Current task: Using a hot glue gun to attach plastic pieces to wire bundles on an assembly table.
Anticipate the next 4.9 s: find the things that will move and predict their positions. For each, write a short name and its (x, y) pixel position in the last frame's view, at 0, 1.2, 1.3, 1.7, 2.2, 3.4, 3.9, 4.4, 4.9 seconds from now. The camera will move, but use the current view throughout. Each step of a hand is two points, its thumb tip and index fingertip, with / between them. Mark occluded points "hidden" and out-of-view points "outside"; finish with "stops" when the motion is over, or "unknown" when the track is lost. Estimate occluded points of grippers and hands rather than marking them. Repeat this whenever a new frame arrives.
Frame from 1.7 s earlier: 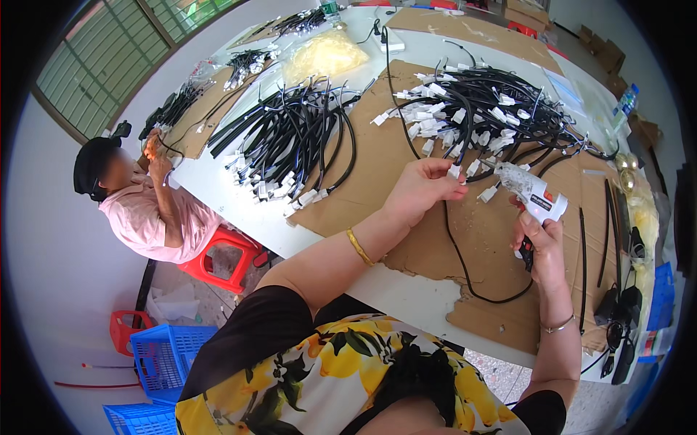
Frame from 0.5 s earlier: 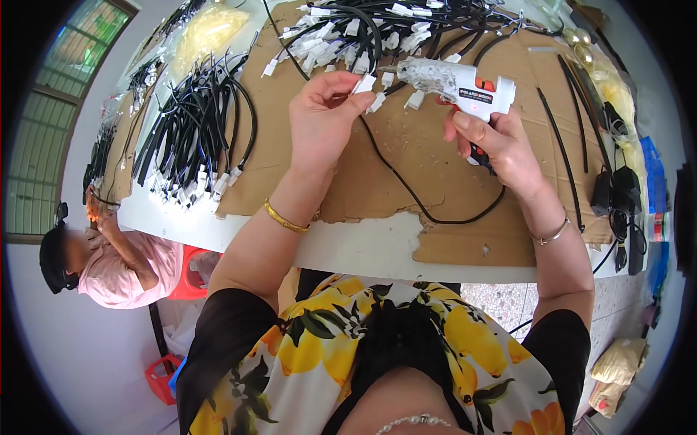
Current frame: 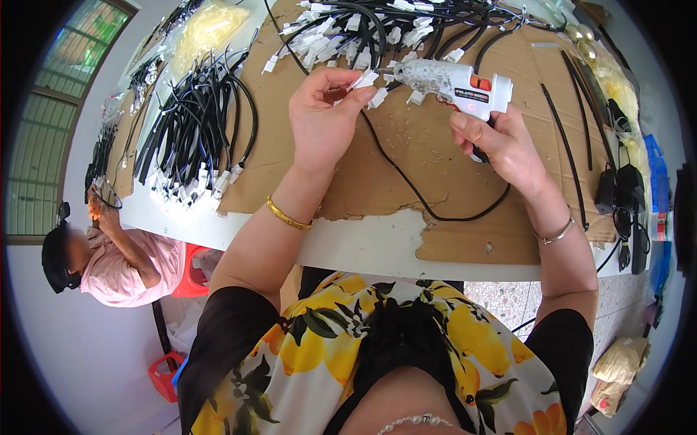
left hand: (370, 87)/(360, 77) (368, 87)/(357, 77) (366, 87)/(357, 78) (364, 87)/(359, 80) (361, 88)/(356, 80) (363, 78)/(371, 72) (350, 76)/(375, 78) (349, 78)/(377, 82) (356, 81)/(365, 71)
right hand: (456, 115)/(453, 122) (463, 126)/(459, 122) (465, 127)/(459, 121) (463, 124)/(458, 125) (463, 122)/(455, 121) (462, 110)/(455, 114) (466, 121)/(469, 130) (464, 117)/(452, 114) (466, 108)/(456, 113)

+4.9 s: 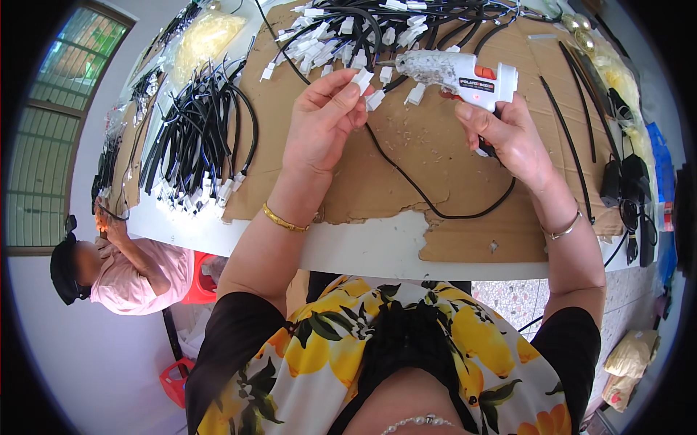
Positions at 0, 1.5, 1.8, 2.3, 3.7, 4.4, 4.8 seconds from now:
white hot glue gun: (462, 77) (456, 79) (455, 79) (453, 80) (473, 61) stops
black cable with white connector: (372, 22) (379, 25) (378, 24) (377, 25) (362, 12) (242, 77) (199, 113)
left hand: (351, 85)/(360, 75) (359, 86)/(352, 72) (356, 86)/(349, 73) (354, 85)/(347, 71) (338, 67)/(348, 60) (95, 37)/(102, 30) (169, 157)/(173, 153)
right hand: (461, 106)/(453, 112) (464, 120)/(452, 114) (464, 122)/(456, 121) (460, 114)/(452, 112) (479, 91)/(448, 81) (482, 76)/(452, 70) (486, 76)/(458, 70)

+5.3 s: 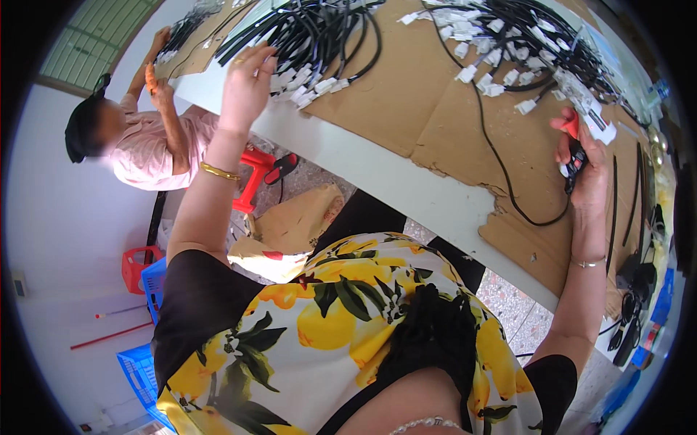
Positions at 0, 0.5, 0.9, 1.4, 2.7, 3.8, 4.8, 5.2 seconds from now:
white hot glue gun: (585, 110) (597, 114) (597, 115) (608, 122) (618, 126) (575, 118) (558, 124) (552, 123)
black cable with white connector: hidden hidden hidden (567, 55) (535, 46) outside (524, 53) (526, 55)
left hand: (272, 57)/(273, 48) outside (504, 17)/(511, 17) (527, 32)/(530, 32) (489, 85)/(494, 77) (472, 57)/(482, 53) (480, 92)/(486, 76) (482, 94)/(486, 77)
right hand: (585, 124)/(563, 109) (596, 121)/(578, 108) (596, 117)/(580, 109) (604, 122)/(592, 112) (616, 123)/(601, 109) (574, 149)/(554, 119) (550, 146)/(542, 127) (544, 147)/(538, 133)

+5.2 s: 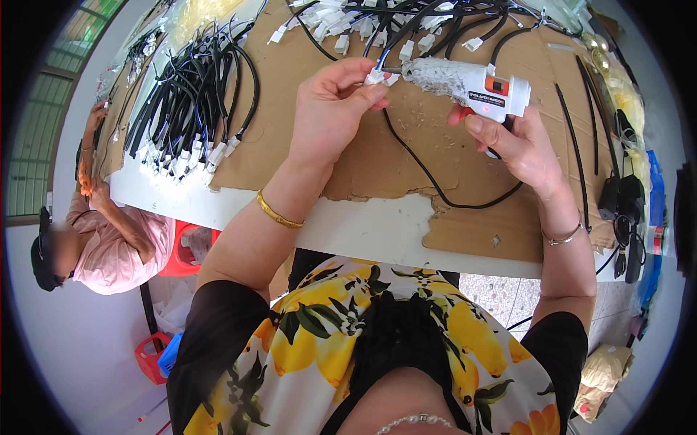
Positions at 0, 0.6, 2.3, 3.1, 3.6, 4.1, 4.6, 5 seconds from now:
black cable with white connector: (417, 18) hidden (420, 19) (426, 16) (428, 17) (430, 19) (434, 21) (436, 23)
right hand: (470, 121)/(459, 104) (475, 123)/(469, 113) (466, 123)/(466, 102) (474, 109)/(466, 110) (473, 108)/(471, 112) (473, 107)/(472, 104) (470, 111)/(470, 110) (466, 112)/(469, 107)

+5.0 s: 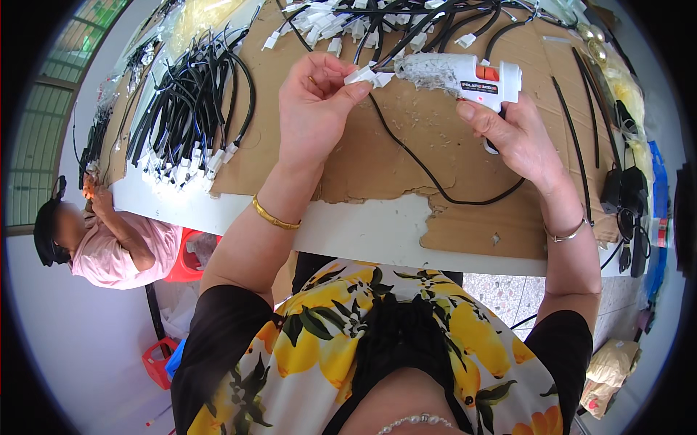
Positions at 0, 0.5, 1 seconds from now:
white hot glue gun: (461, 78) (456, 79) (484, 67)
black cable with white connector: (426, 21) (428, 21) (398, 2)
left hand: (363, 84)/(346, 66) (363, 85)/(348, 65) (360, 75)/(363, 71)
right hand: (460, 110)/(464, 104) (457, 108)/(463, 109) (470, 98)/(464, 74)

